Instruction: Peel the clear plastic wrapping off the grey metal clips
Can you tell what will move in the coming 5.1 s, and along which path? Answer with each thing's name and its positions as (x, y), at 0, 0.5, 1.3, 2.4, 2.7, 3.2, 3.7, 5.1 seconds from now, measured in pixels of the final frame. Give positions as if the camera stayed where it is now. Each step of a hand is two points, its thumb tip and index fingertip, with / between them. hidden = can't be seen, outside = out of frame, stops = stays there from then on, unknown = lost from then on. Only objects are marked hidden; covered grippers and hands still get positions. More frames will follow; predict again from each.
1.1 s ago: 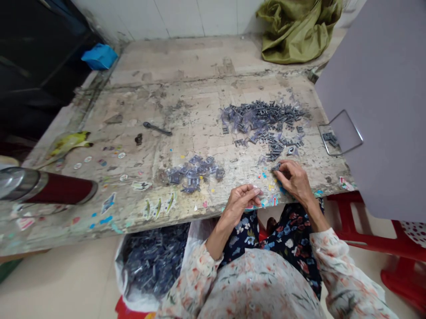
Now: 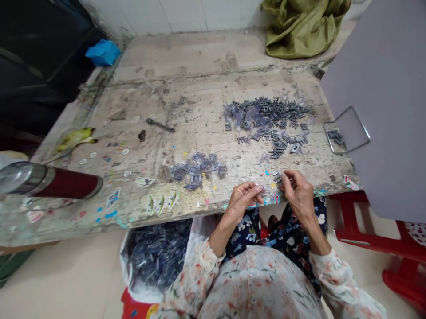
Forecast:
grey metal clip: (277, 177) (271, 180) (259, 189) (258, 189) (258, 187) stops
left hand: (264, 187)/(263, 191) (262, 186)/(262, 190) (260, 185)/(258, 189) (259, 186)/(259, 188) (259, 186)/(259, 187) (255, 187)/(260, 187) (252, 189)/(259, 187) (255, 186)/(260, 183)
right hand: (284, 177)/(283, 173) (279, 186)/(270, 181) (266, 200)/(258, 191) (265, 198)/(260, 192) (265, 197)/(259, 191) (262, 193)/(260, 184) (258, 195)/(256, 185) (261, 192)/(255, 182)

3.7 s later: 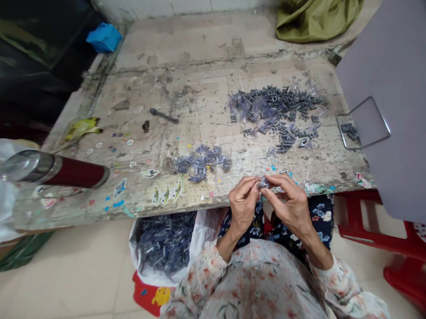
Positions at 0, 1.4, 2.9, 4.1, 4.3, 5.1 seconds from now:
clear plastic cover: (263, 183) (262, 180) (268, 194) (260, 182) stops
grey metal clip: (264, 183) (262, 180) (269, 194) (261, 182) stops
left hand: (259, 184)/(265, 182) (261, 181)/(266, 178) (269, 196)/(274, 200) (259, 185)/(265, 180) (258, 185)/(261, 185) (257, 189)/(263, 186)
right hand: (265, 190)/(263, 180) (266, 187)/(261, 177) (263, 200)/(257, 187) (269, 186)/(262, 184) stops

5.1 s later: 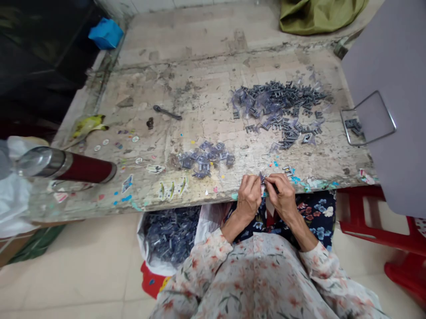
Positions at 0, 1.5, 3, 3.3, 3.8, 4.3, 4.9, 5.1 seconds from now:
clear plastic cover: (262, 178) (260, 178) (262, 178) (260, 180) (264, 180) (225, 158) hidden hidden
grey metal clip: (263, 178) (260, 178) (263, 178) (261, 180) (264, 180) (225, 158) hidden hidden
clear plastic cover: hidden hidden hidden hidden hidden hidden (277, 144) (272, 155)
left hand: (259, 184)/(266, 181) (258, 183)/(263, 185) (259, 181)/(264, 179) (261, 183)/(264, 185) (263, 185)/(264, 190) (228, 162)/(230, 156) (248, 169)/(250, 162) (259, 168)/(268, 175)
right hand: (268, 182)/(263, 181) (266, 184)/(260, 181) (271, 187)/(268, 177) (268, 186)/(262, 181) (269, 184)/(265, 184) (269, 190)/(264, 188) (280, 145)/(276, 141) (275, 161)/(268, 157)

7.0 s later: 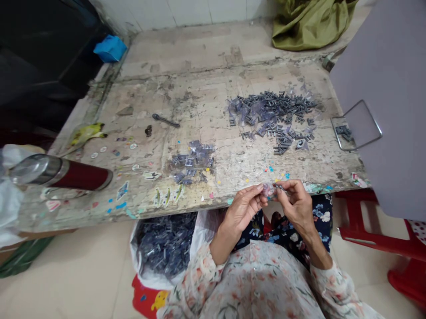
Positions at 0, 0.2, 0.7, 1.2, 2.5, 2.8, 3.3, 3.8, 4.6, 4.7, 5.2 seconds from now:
grey metal clip: (280, 188) (282, 190) (274, 192) (269, 197) (270, 199) (267, 204) (266, 204) (263, 206) (260, 184) stops
clear plastic cover: (268, 190) (268, 190) (269, 192) (269, 196) (270, 198) (266, 204) (265, 204) (263, 206) (260, 183) stops
left hand: (267, 188)/(265, 190) (267, 188)/(265, 189) (268, 190)/(269, 191) (268, 192)/(271, 196) (269, 192)/(268, 203) (268, 198)/(267, 204) (266, 202)/(268, 204) (266, 204)/(267, 207) (260, 185)/(263, 186) (258, 182)/(262, 182) (258, 189)/(264, 183)
right hand: (277, 191)/(281, 189) (277, 194)/(279, 192) (280, 201)/(273, 187) (278, 210)/(273, 197) (276, 210)/(276, 194) (273, 213)/(267, 191) (269, 215)/(265, 192) (269, 215)/(265, 199) (267, 192)/(260, 182) (268, 187)/(261, 181) (267, 187)/(262, 184)

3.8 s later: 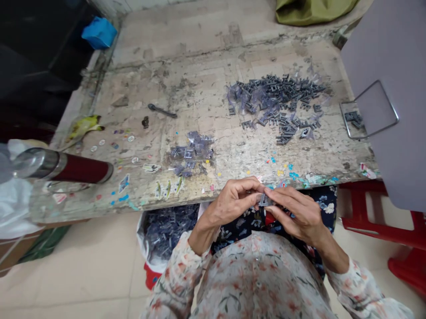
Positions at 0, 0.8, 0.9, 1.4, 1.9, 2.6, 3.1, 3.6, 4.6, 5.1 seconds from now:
grey metal clip: (264, 199) (261, 176) (261, 175) (262, 176) (263, 177) (237, 164) (217, 154) stops
clear plastic cover: (263, 199) (260, 175) (260, 174) (261, 175) (262, 176) (236, 164) (217, 154) stops
clear plastic cover: hidden hidden hidden hidden hidden (309, 139) (271, 167) (262, 168) (262, 170) (265, 176)
grey metal clip: hidden hidden hidden hidden hidden hidden hidden (288, 143) (272, 166) (269, 175)
left hand: (266, 197)/(267, 200) (260, 177)/(263, 178) (258, 174)/(263, 174) (259, 181)/(265, 175) (261, 181)/(266, 179) (238, 161)/(240, 153) (271, 172)/(270, 169) (264, 166)/(265, 168) (264, 166)/(266, 171) (266, 169)/(268, 175)
right hand: (269, 208)/(265, 192) (268, 184)/(261, 174) (269, 179)/(262, 172) (268, 179)/(263, 176) (269, 179)/(263, 178) (308, 139)/(304, 140) (275, 163)/(275, 161) (290, 143)/(286, 146) (275, 171)/(270, 167) (276, 184)/(269, 175)

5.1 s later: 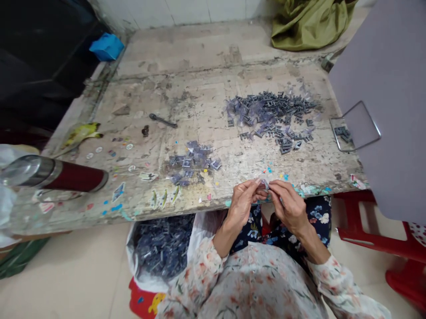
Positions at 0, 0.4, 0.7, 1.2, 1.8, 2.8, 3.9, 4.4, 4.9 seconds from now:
clear plastic cover: (262, 186) (262, 188) (263, 188) (264, 190) (264, 194) (265, 195) (262, 191) (262, 182) (261, 183)
grey metal clip: (266, 185) (264, 188) (263, 189) (265, 191) (264, 195) (266, 196) (263, 191) (262, 182) (262, 183)
left hand: (264, 180)/(265, 186) (265, 181)/(265, 191) (265, 181)/(264, 190) (267, 184)/(263, 193) (267, 186)/(265, 196) (265, 192)/(267, 197) (263, 190)/(266, 192) (260, 185)/(266, 182) (260, 187)/(267, 186)
right hand: (273, 194)/(266, 185) (272, 200)/(264, 190) (273, 200)/(264, 190) (275, 205)/(267, 195) (274, 204)/(267, 194) (269, 204)/(263, 186) (267, 197)/(261, 186) (269, 187)/(264, 182) (268, 186)/(264, 185)

